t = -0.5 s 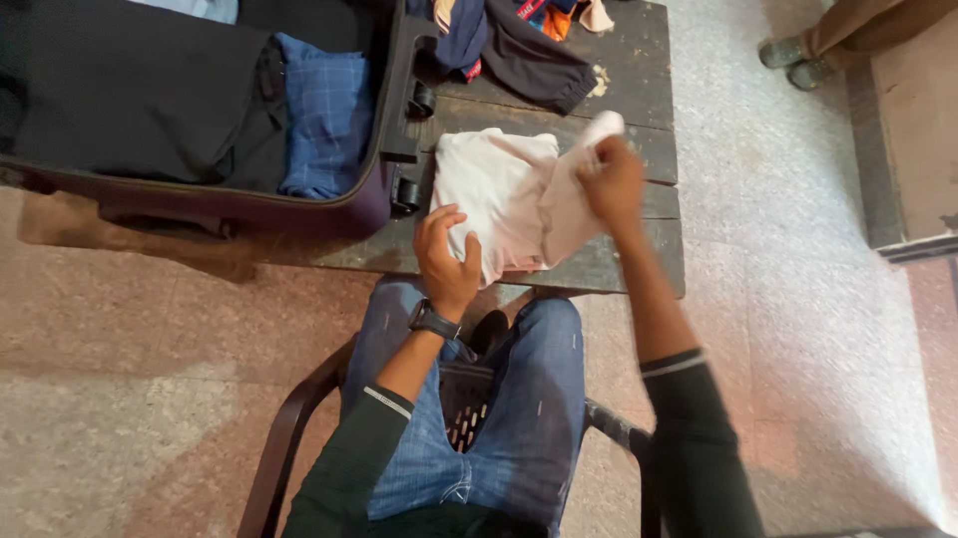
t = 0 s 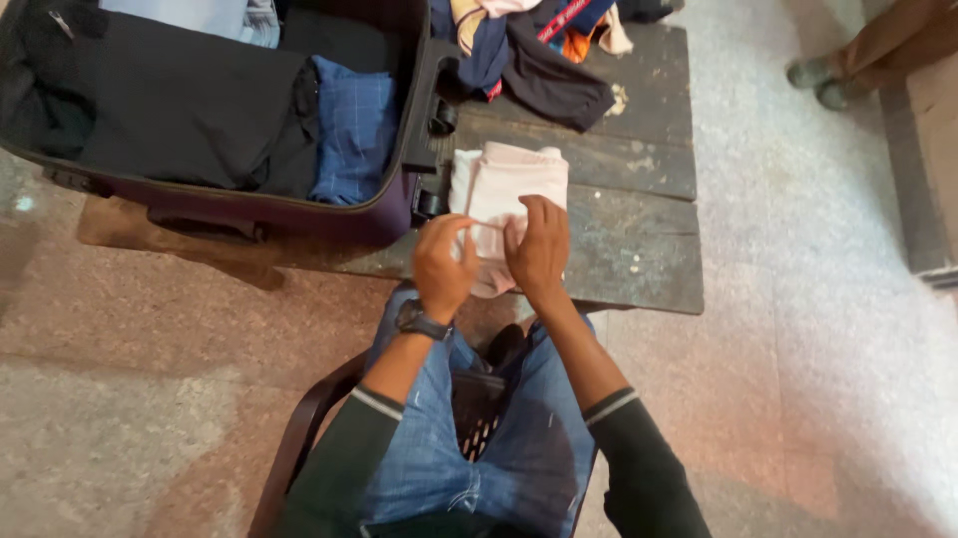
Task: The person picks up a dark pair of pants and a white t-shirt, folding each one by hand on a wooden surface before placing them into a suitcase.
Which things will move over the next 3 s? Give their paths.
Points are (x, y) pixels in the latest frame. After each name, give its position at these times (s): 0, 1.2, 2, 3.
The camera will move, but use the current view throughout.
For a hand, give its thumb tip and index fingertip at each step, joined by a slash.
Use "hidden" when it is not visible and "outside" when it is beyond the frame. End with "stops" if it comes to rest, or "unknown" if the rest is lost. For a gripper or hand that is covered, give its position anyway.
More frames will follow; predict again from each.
left hand: (471, 231)/(470, 221) (505, 158)/(495, 154) (542, 187)/(536, 147) (500, 213)/(470, 217)
right hand: (509, 223)/(515, 205) (535, 223)/(538, 216) (506, 240)/(532, 206) (568, 244)/(595, 218)

